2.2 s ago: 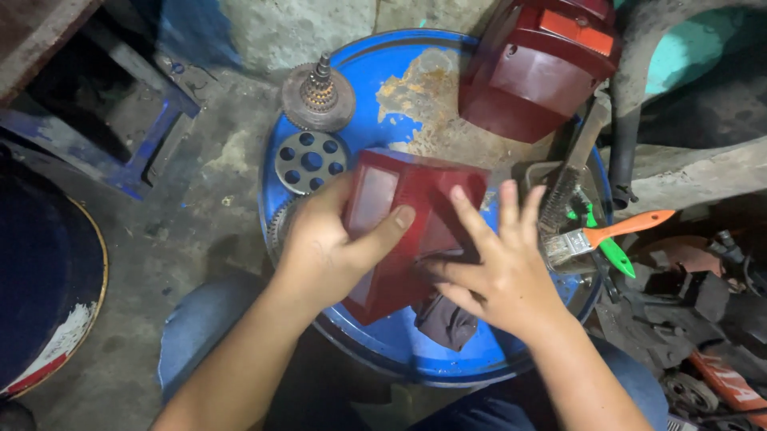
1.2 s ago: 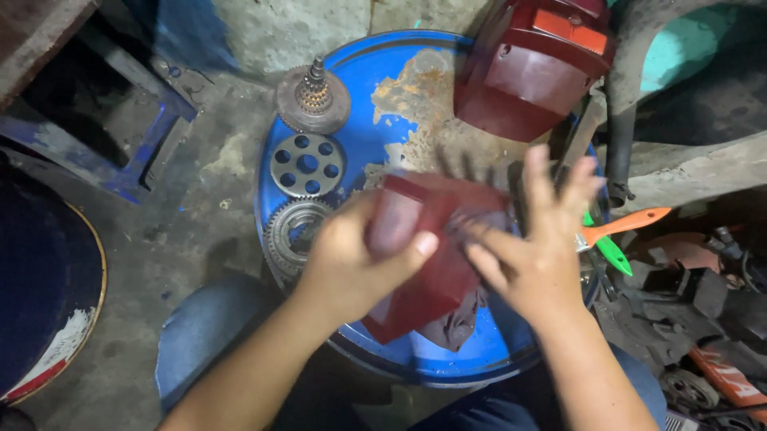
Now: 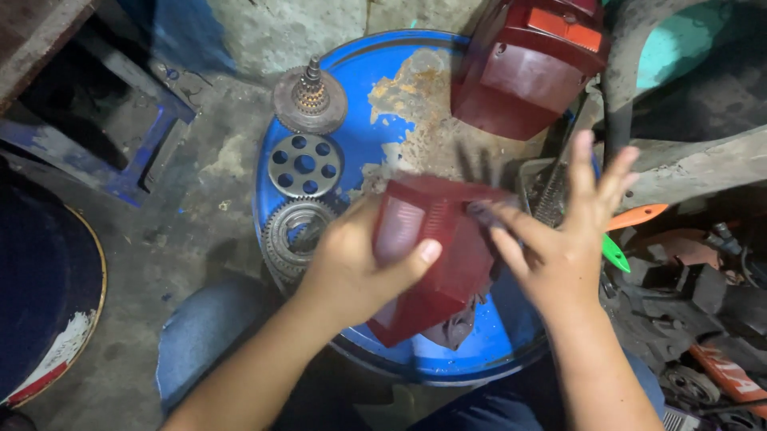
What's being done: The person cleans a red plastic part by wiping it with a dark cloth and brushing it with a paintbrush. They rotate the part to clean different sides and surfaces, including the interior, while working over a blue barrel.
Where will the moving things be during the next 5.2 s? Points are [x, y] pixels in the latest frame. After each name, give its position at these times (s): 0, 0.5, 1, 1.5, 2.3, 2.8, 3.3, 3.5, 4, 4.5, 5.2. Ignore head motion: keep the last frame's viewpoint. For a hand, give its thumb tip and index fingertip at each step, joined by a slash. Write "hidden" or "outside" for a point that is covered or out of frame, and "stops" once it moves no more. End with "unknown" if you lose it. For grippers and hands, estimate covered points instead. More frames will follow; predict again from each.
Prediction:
red plastic tail light lens: [434, 254] [428, 244] [411, 225] [413, 229] [423, 233] [415, 228] [398, 224] [414, 246] [406, 241] [398, 228] [408, 245]
dark cloth: [461, 314] [461, 301] [453, 298] [451, 301] [470, 282] [486, 256] [445, 285] [453, 285] [448, 287] [440, 290] [451, 281]
left hand: [431, 246]/[421, 206] [421, 243]/[409, 195] [398, 216]/[387, 177] [401, 215]/[392, 180] [415, 235]/[401, 182] [405, 226]/[392, 179] [379, 211]/[375, 186] [411, 241]/[405, 199] [406, 236]/[383, 208] [393, 223]/[378, 190] [406, 237]/[396, 209]
right hand: [491, 216]/[491, 213] [481, 225]/[477, 214] [460, 254]/[455, 243] [456, 265]/[449, 250] [499, 217]/[503, 210] [561, 216]/[557, 199] [443, 337]/[433, 242] [441, 280]/[460, 200] [426, 286]/[440, 214] [430, 312]/[435, 244] [439, 273]/[458, 200]

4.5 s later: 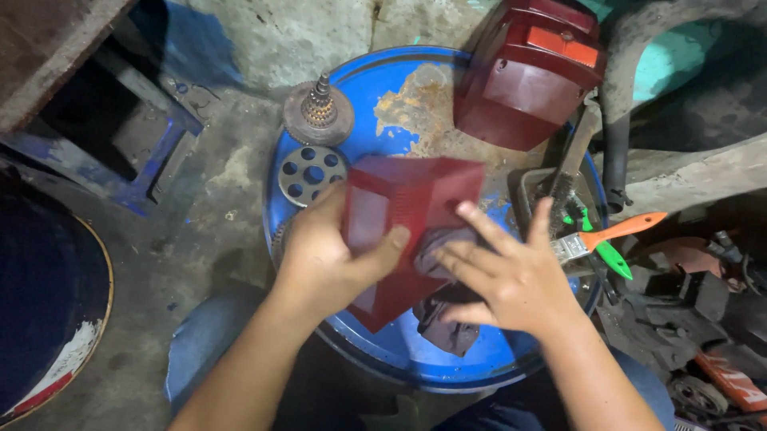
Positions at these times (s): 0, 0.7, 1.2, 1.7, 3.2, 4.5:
red plastic tail light lens: [405, 236] [415, 252] [416, 251] [412, 242] [398, 232] [397, 203]
dark cloth: [446, 297] [457, 288] [455, 289] [453, 299] [445, 295] [463, 282]
left hand: [401, 231]/[386, 200] [413, 245]/[403, 218] [412, 243]/[405, 212] [403, 230]/[398, 209] [386, 221]/[378, 181] [370, 249]/[358, 187]
right hand: [436, 319]/[440, 252] [445, 280]/[462, 209] [439, 283]/[460, 205] [448, 305]/[450, 231] [436, 320]/[439, 250] [550, 279]/[495, 239]

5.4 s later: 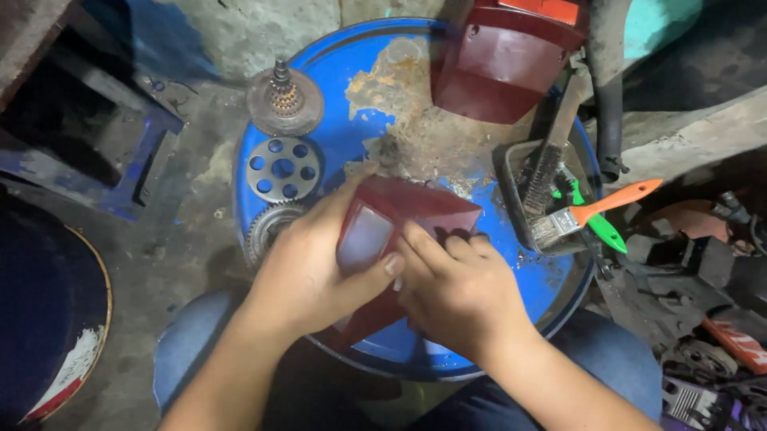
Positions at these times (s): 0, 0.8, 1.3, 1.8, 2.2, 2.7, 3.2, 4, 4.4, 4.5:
red plastic tail light lens: [395, 245] [399, 247] [394, 259] [398, 258] [403, 261] [405, 259] [407, 254] [427, 227] stops
dark cloth: [455, 237] [446, 299] [440, 335] [441, 336] [438, 337] [437, 336] [439, 333] [492, 268] [494, 271] [495, 265]
left hand: [391, 261]/[372, 166] [388, 229]/[390, 199] [397, 223]/[395, 202] [411, 230]/[403, 202] [419, 241]/[407, 192] [421, 255]/[405, 185] [409, 258]/[399, 174] [386, 258]/[386, 163] [393, 265]/[396, 170] [390, 259]/[385, 166]
right hand: [407, 272]/[401, 250] [389, 290]/[364, 273] [406, 264]/[395, 230] [416, 250]/[404, 218] [410, 250]/[412, 222] [411, 253]/[413, 229] [407, 248]/[422, 251] [401, 284]/[381, 281] [411, 287]/[397, 292] [414, 295]/[401, 286]

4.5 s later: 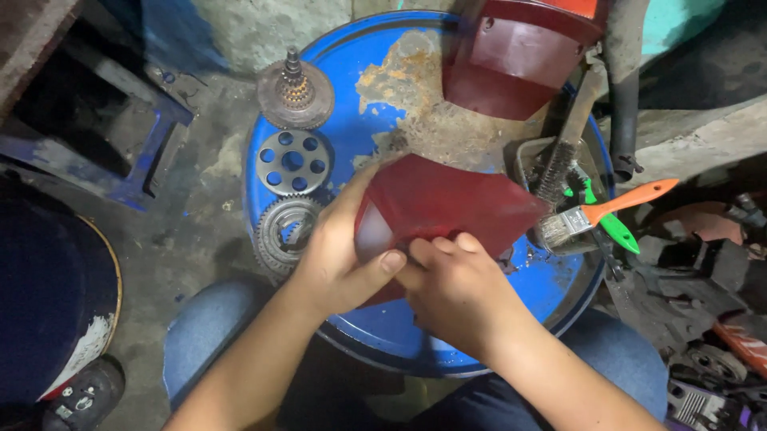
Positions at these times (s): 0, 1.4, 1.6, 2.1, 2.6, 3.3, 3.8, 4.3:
red plastic tail light lens: [437, 219] [406, 212] [413, 214] [415, 211] [416, 213] [408, 202] stops
dark cloth: [503, 261] [431, 296] [429, 307] [424, 304] [428, 267] [418, 265] [448, 252] [444, 257]
left hand: [400, 252]/[396, 159] [392, 216]/[369, 143] [404, 225]/[377, 148] [387, 223]/[373, 144] [377, 224]/[372, 151] [373, 229]/[351, 141] [368, 243]/[343, 146] [368, 222]/[349, 137]
right hand: [420, 290]/[409, 280] [433, 268]/[439, 260] [429, 277]/[434, 267] [418, 258]/[436, 257] [415, 274]/[428, 276] [379, 333]/[377, 268] [369, 358]/[365, 278] [380, 353]/[369, 280]

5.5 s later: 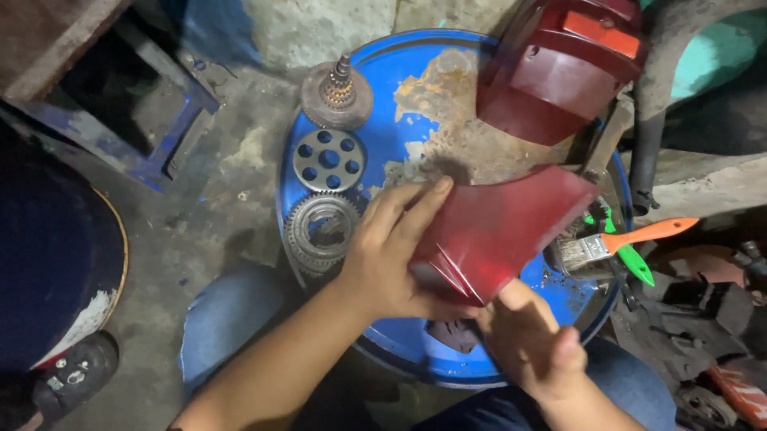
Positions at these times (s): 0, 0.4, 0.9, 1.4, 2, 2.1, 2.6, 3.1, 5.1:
red plastic tail light lens: [494, 237] [489, 226] [490, 223] [497, 239] [497, 235] [498, 245] [459, 217] [463, 248] [452, 220]
dark cloth: [455, 332] [453, 333] [459, 330] [465, 341] [457, 339] [456, 338] [493, 292] [527, 242] [484, 298]
left hand: [476, 317]/[443, 185] [471, 306]/[429, 180] [477, 298]/[431, 176] [485, 321]/[434, 193] [479, 315]/[438, 187] [483, 321]/[445, 193] [449, 303]/[413, 174] [464, 322]/[448, 213] [439, 282]/[432, 212]
right hand: [568, 334]/[452, 255] [571, 320]/[438, 270] [497, 289]/[415, 269] [449, 275]/[462, 315] [509, 322]/[446, 260] [495, 321]/[434, 281] [534, 382]/[487, 279] [537, 331]/[512, 246] [508, 388]/[482, 326]

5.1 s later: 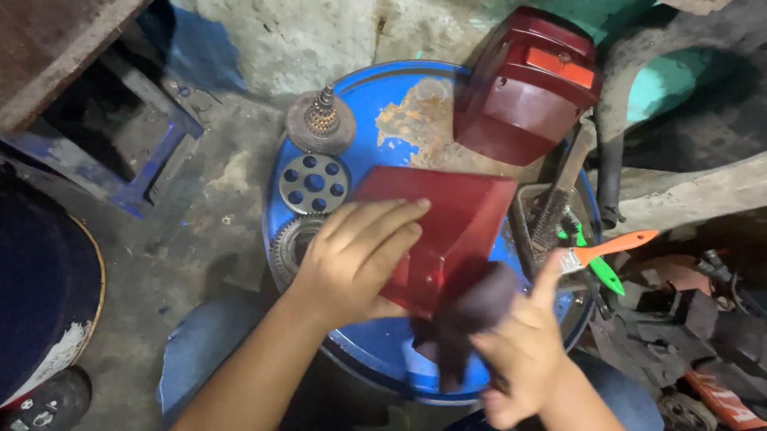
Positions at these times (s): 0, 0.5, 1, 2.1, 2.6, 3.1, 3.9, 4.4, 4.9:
red plastic tail light lens: [434, 239] [435, 250] [438, 251] [439, 269] [439, 272] [445, 277] [449, 264] [438, 259] [437, 268]
dark cloth: [467, 314] [459, 301] [462, 295] [489, 278] [520, 257] [519, 254] [546, 257] [470, 305] [491, 286]
left hand: [424, 300]/[415, 232] [439, 315]/[424, 233] [448, 317]/[430, 227] [441, 341]/[425, 246] [445, 291]/[453, 285] [454, 314]/[459, 283] [440, 336]/[434, 248] [441, 323]/[421, 223] [444, 342]/[441, 255]
right hand: [493, 401]/[467, 341] [483, 385]/[464, 287] [481, 400]/[464, 289] [493, 391]/[478, 293] [564, 355]/[527, 244] [541, 297]/[527, 236] [609, 244]/[591, 233] [500, 317]/[480, 300] [488, 377]/[474, 315]

